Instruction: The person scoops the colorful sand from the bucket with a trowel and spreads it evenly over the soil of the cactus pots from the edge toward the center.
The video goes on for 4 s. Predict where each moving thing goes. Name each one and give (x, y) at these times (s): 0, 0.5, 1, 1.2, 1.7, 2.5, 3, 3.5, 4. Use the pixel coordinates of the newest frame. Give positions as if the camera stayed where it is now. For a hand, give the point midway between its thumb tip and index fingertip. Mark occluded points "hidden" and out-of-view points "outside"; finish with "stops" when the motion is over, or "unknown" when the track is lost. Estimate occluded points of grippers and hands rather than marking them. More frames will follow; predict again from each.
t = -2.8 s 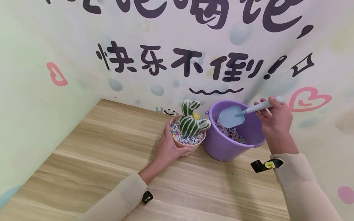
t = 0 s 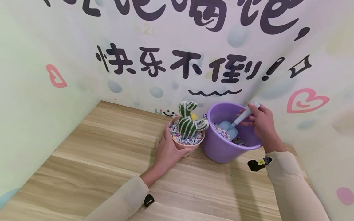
light blue trowel: (237, 122) (237, 122) (237, 121) (237, 120) (241, 117) (246, 118) (247, 122) (244, 127) (237, 131)
right hand: (247, 105) (248, 104) (253, 104) (254, 103) (261, 102) (270, 106) (272, 113) (272, 118) (265, 123)

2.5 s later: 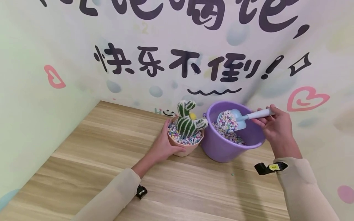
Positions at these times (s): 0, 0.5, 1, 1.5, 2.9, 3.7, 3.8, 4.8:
light blue trowel: (245, 117) (247, 121) (243, 126) (237, 130) (221, 136) (220, 132) (222, 132) (225, 125)
right hand: (269, 105) (272, 112) (271, 117) (265, 122) (248, 129) (247, 123) (248, 122) (249, 116)

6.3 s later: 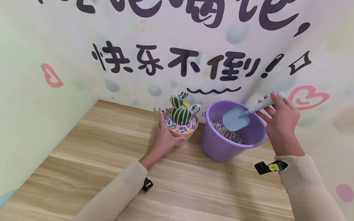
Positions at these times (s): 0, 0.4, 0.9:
light blue trowel: (249, 112) (245, 119) (238, 119)
right hand: (273, 92) (260, 96) (255, 102)

